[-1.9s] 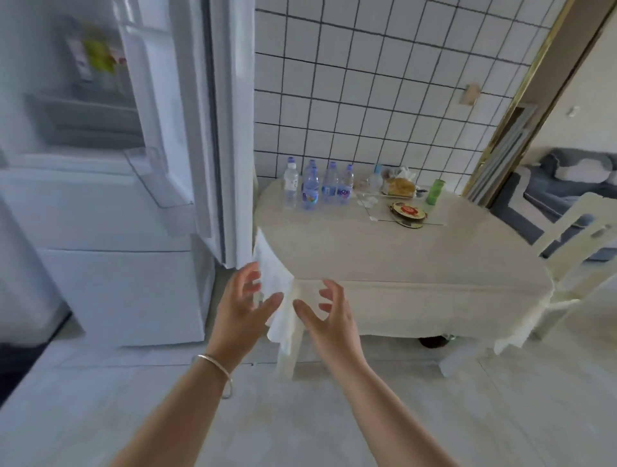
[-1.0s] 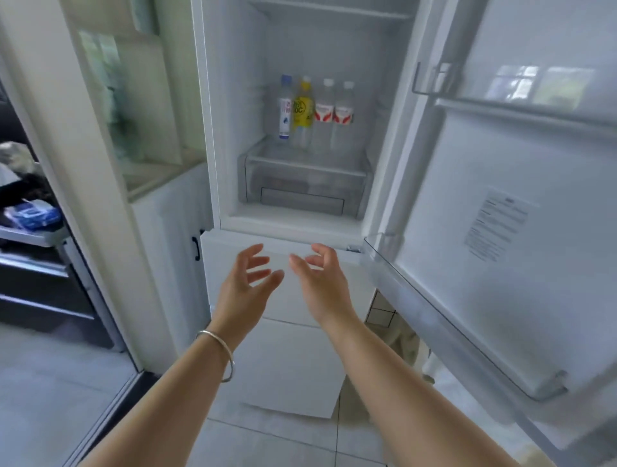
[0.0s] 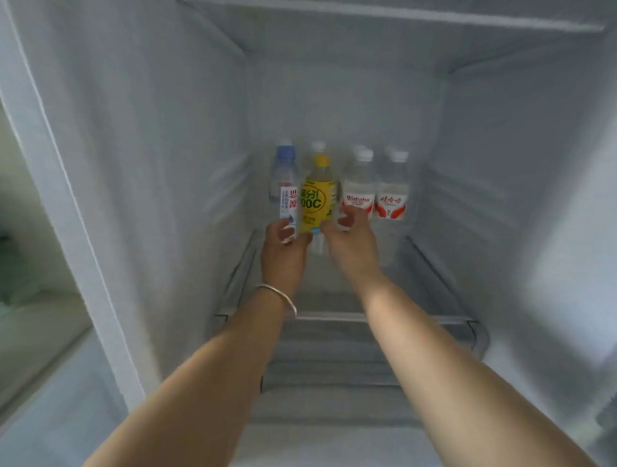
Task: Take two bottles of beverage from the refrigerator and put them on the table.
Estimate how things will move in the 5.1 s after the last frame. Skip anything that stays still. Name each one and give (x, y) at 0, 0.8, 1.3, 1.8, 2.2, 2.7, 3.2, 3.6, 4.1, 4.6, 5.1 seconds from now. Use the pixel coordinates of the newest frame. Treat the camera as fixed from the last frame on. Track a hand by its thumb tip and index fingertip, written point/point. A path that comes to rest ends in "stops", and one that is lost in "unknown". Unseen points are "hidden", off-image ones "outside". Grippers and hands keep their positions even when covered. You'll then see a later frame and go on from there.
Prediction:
blue-capped water bottle with white label: (286, 200) (287, 203) (278, 210) (279, 222) (293, 352) hidden hidden hidden hidden outside outside
yellow-label drink bottle: (318, 207) (315, 197) (312, 206) (320, 205) (394, 325) hidden hidden hidden hidden outside outside
left hand: (310, 233)/(294, 221) (300, 206)/(282, 205) (297, 223)/(275, 214) (303, 229)/(273, 223) (350, 366)/(310, 330) unknown
right hand: (322, 217)/(341, 205) (291, 195)/(326, 165) (291, 213)/(319, 189) (297, 219)/(320, 187) (346, 342)/(401, 298) unknown

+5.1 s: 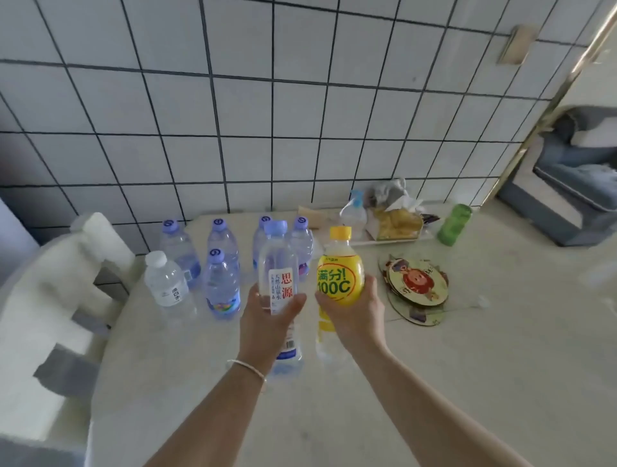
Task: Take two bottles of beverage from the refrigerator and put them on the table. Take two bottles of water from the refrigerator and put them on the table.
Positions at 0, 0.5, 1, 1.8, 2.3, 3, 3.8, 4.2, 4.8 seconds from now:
blue-capped water bottle with white label: (280, 299) (277, 260) (265, 264) (268, 277) (268, 277) (268, 277) (268, 277) hidden hidden
yellow-label drink bottle: (338, 294) (309, 265) (299, 264) (301, 273) (301, 273) (301, 273) (301, 273) (301, 273) hidden
left hand: (305, 294)/(282, 291) (296, 267)/(274, 254) (285, 270)/(259, 257) (289, 307)/(259, 296) (257, 430)/(239, 402) unknown
right hand: (317, 292)/(348, 276) (293, 269)/(316, 258) (284, 275)/(305, 258) (316, 285)/(332, 271) (313, 401)/(328, 350) unknown

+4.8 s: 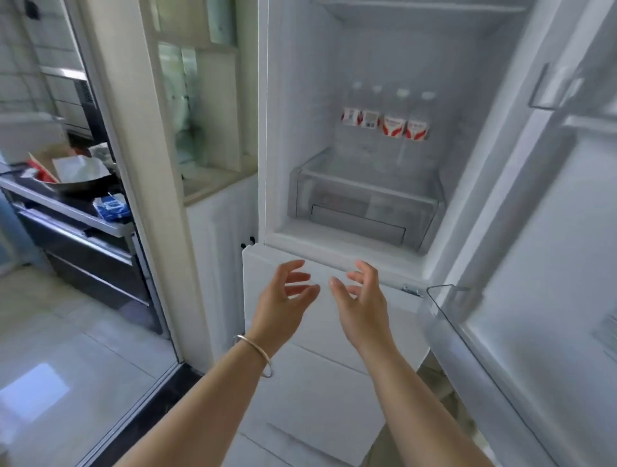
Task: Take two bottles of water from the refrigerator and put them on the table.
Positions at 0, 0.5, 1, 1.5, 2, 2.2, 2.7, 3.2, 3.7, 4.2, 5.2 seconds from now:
red-and-white label water bottle: (392, 129) (392, 129) (392, 129) (394, 129) (395, 133) (390, 132) (365, 120) (340, 165) hidden hidden outside
red-and-white label water bottle: (415, 133) (415, 133) (415, 133) (419, 135) (421, 139) (413, 138) (393, 121) (386, 184) hidden hidden hidden
left hand: (316, 285)/(307, 261) (329, 187)/(326, 172) (374, 147)/(371, 141) (400, 139)/(390, 128) (403, 138)/(390, 133) (400, 132)/(387, 132) (377, 116)/(370, 116) (345, 151)/(370, 161) unknown
right hand: (333, 275)/(354, 256) (349, 195)/(368, 186) (394, 153)/(418, 149) (409, 132)/(435, 129) (404, 139)/(422, 138) (397, 139)/(416, 137) (373, 123)/(394, 119) (370, 184)/(408, 177) unknown

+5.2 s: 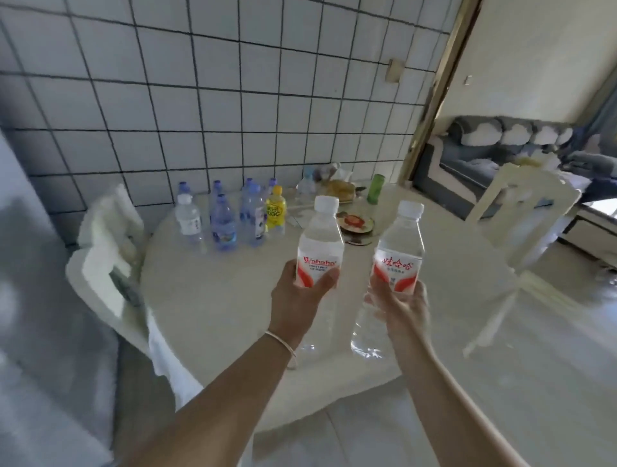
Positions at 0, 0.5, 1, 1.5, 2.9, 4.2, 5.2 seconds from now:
red-and-white label water bottle: (317, 274) (236, 232) (197, 233) (198, 239) (200, 244) (200, 244) hidden
red-and-white label water bottle: (392, 279) (282, 229) (234, 224) (228, 232) (227, 237) (227, 237) hidden
left hand: (335, 270)/(318, 265) (253, 230)/(237, 232) (214, 235)/(194, 233) (214, 244)/(195, 237) (239, 273)/(226, 262) outside unknown
right hand: (367, 277)/(388, 277) (266, 240)/(281, 232) (221, 237)/(235, 223) (219, 247)/(229, 228) (263, 258)/(268, 251) outside unknown

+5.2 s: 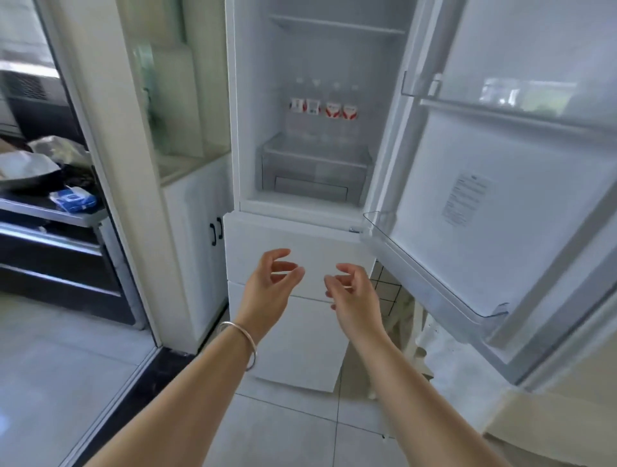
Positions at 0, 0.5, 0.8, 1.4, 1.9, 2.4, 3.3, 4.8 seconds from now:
red-and-white label water bottle: (297, 107) (297, 107) (297, 107) (297, 107) (297, 107) (298, 107) (297, 89) outside
red-and-white label water bottle: (313, 109) (313, 109) (313, 109) (313, 109) (313, 109) (314, 109) (319, 89) outside
left hand: (301, 266)/(293, 250) (274, 183)/(270, 174) (281, 146)/(276, 139) (306, 121)/(302, 117) (296, 116)/(286, 110) (306, 107)/(300, 109) (304, 85)/(303, 91) outside
right hand: (324, 275)/(333, 265) (288, 184)/(293, 178) (293, 155)/(297, 151) (309, 123)/(319, 119) (307, 117)/(320, 112) (303, 113)/(315, 109) (307, 90)/(324, 90) outside

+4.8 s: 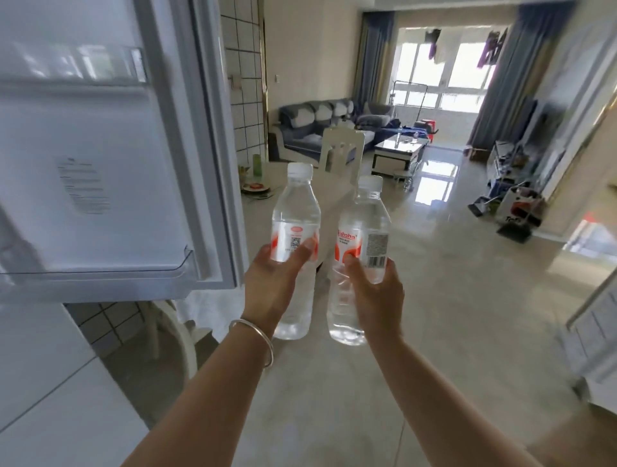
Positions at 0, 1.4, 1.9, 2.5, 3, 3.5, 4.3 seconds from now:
red-and-white label water bottle: (294, 252) (239, 180) (209, 188) (206, 196) stops
red-and-white label water bottle: (359, 260) (258, 171) (227, 179) (218, 189) (220, 192) stops
left hand: (311, 239)/(306, 246) (247, 174)/(242, 185) (223, 189)/(207, 194) (217, 195)/(200, 199) (218, 199)/(201, 201) (225, 211)/(206, 215) (279, 186)/(261, 186)
right hand: (346, 253)/(360, 257) (251, 170)/(257, 174) (223, 187)/(226, 183) (214, 197)/(217, 190) (216, 201)/(219, 191) (232, 198)/(237, 191) (286, 188)/(285, 182)

